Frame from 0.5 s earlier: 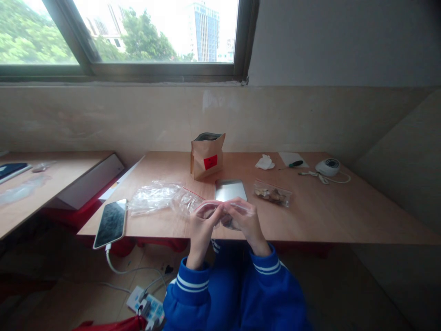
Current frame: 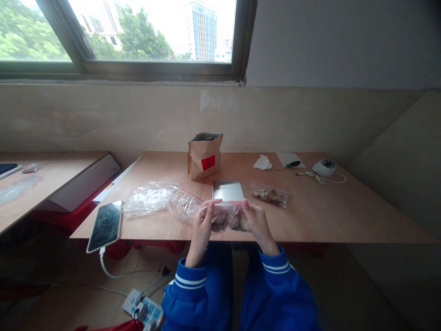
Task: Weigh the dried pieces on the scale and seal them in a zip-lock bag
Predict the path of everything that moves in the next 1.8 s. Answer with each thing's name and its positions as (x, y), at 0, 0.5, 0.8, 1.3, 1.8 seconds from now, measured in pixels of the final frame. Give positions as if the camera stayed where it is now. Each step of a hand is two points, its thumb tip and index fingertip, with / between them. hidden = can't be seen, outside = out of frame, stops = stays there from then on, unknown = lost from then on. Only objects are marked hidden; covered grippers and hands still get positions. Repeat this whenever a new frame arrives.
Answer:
clear zip-lock bag of dried pieces: (228, 217) (263, 211) (271, 200) (268, 198) (274, 183)
left hand: (213, 201)/(222, 201) (224, 206)/(235, 211) (207, 211)/(218, 214) (199, 160)/(196, 154) (200, 138)/(201, 142)
right hand: (243, 199)/(232, 207) (279, 193)/(270, 200) (287, 184)/(286, 192) (273, 204)/(281, 197) (248, 171)/(243, 166)

